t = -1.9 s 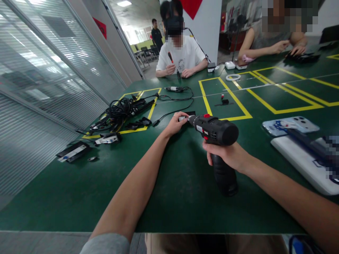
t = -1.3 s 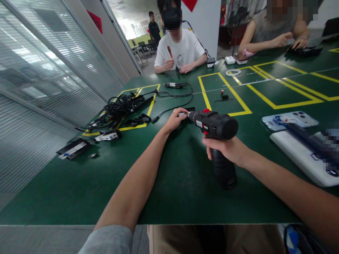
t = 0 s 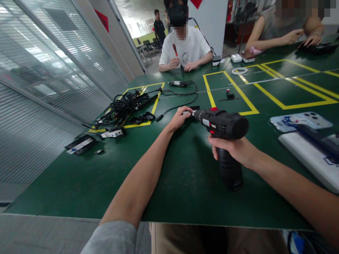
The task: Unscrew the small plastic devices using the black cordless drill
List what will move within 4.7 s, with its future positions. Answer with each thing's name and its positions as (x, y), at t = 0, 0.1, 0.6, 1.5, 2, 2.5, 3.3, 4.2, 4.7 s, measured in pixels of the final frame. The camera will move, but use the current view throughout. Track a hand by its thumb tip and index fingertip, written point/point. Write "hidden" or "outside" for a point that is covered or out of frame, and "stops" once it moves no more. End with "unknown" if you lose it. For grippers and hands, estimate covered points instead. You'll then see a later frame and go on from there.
black cordless drill: (226, 136) (226, 136) (235, 135) (232, 135) (226, 140) stops
right hand: (206, 141)/(208, 143) (207, 140)/(208, 143) (214, 140)/(213, 140) (216, 140)/(214, 139) (208, 144)/(209, 147) stops

